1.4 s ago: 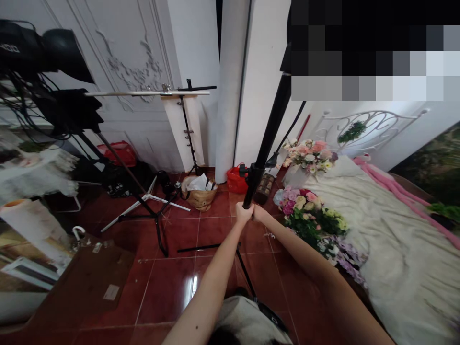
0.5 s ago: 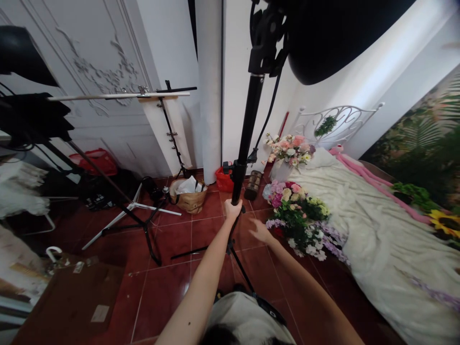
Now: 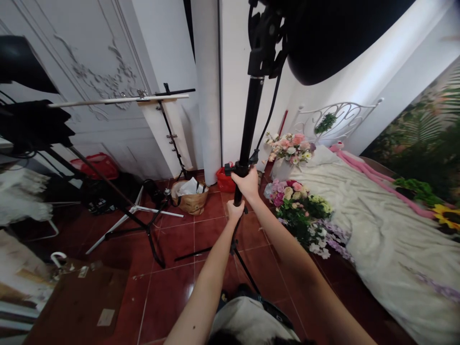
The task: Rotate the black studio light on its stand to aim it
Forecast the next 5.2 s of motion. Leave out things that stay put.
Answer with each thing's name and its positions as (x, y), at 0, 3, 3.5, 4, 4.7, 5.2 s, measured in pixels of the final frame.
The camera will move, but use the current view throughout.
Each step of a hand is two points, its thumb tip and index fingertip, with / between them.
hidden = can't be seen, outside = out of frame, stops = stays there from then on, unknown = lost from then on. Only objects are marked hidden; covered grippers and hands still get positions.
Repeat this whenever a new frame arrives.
black dome lamp on stand: (320, 29) (291, 128) (292, 128) (293, 126) (300, 127) (297, 127)
right hand: (232, 173)/(239, 165) (245, 206)/(248, 206) (247, 211)/(246, 207) (243, 205)/(246, 206) (246, 210)/(241, 208) (239, 229)/(237, 229)

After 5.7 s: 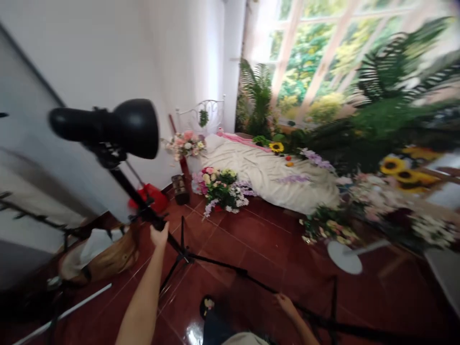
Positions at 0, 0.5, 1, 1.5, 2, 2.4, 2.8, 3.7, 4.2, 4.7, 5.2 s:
left hand: (169, 225)/(161, 224) (301, 275)/(301, 273) outside outside outside outside outside outside outside outside outside
right hand: (286, 296)/(287, 297) outside outside outside outside outside outside outside outside outside outside

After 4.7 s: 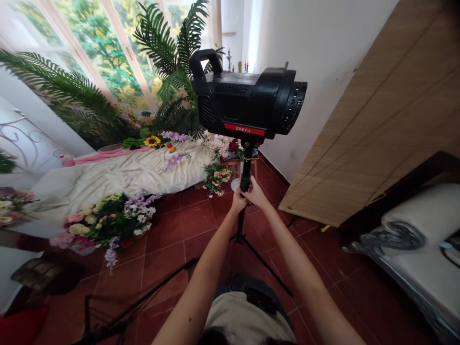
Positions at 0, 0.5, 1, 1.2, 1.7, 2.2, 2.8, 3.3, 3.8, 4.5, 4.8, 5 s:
left hand: (254, 196)/(251, 192) (253, 195)/(250, 195) (253, 195)/(249, 194) (253, 195)/(249, 194) (253, 195)/(250, 195) (253, 193)/(250, 194) (228, 230)/(229, 230) (166, 326)/(166, 332) unknown
right hand: (239, 190)/(243, 180) (254, 198)/(256, 197) (253, 207)/(255, 206) (250, 206)/(253, 205) (256, 199)/(251, 206) (255, 197)/(253, 211) (243, 208)/(250, 213) (177, 244)/(187, 243) (72, 311)/(94, 296) outside outside outside

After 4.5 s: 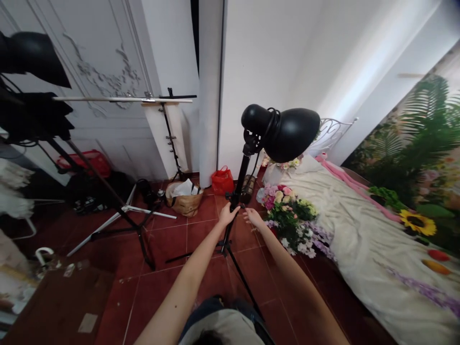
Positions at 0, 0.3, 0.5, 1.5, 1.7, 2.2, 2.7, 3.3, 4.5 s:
black dome lamp on stand: (282, 131) (282, 131) (284, 130) (286, 130) (285, 130) (284, 129) (286, 133) (314, 64) (315, 44)
left hand: (239, 208)/(236, 206) (240, 208)/(237, 205) (240, 207)/(237, 205) (242, 209)/(237, 205) (242, 209)/(238, 205) (241, 207)/(237, 204) (240, 205)/(237, 200) (241, 200)/(240, 202) (241, 199)/(239, 203)

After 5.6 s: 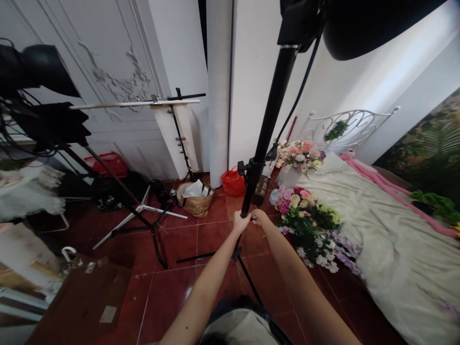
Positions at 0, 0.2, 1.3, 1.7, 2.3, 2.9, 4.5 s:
black dome lamp on stand: (359, 19) (360, 25) (333, 11) hidden hidden hidden hidden
left hand: (250, 214)/(248, 217) (250, 214)/(248, 218) outside outside unknown
right hand: (245, 206)/(245, 205) (248, 206)/(246, 214) outside unknown

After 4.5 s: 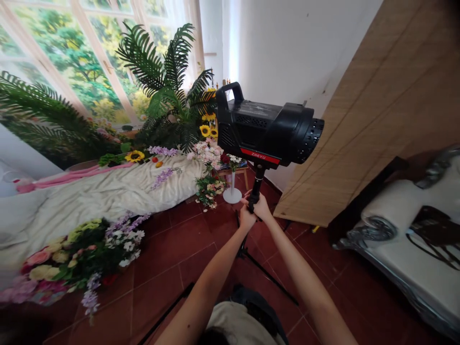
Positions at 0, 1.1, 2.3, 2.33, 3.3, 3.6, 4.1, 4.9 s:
black ZHEYU studio light on stand: (267, 131) (285, 42) (275, 53) (276, 54) (270, 59) (271, 61) hidden hidden
right hand: (243, 202)/(248, 196) (259, 172)/(259, 160) (263, 224)/(266, 221) (263, 223)/(265, 221) (265, 221)/(274, 225) (266, 218)/(276, 223) (257, 220)/(262, 229) outside

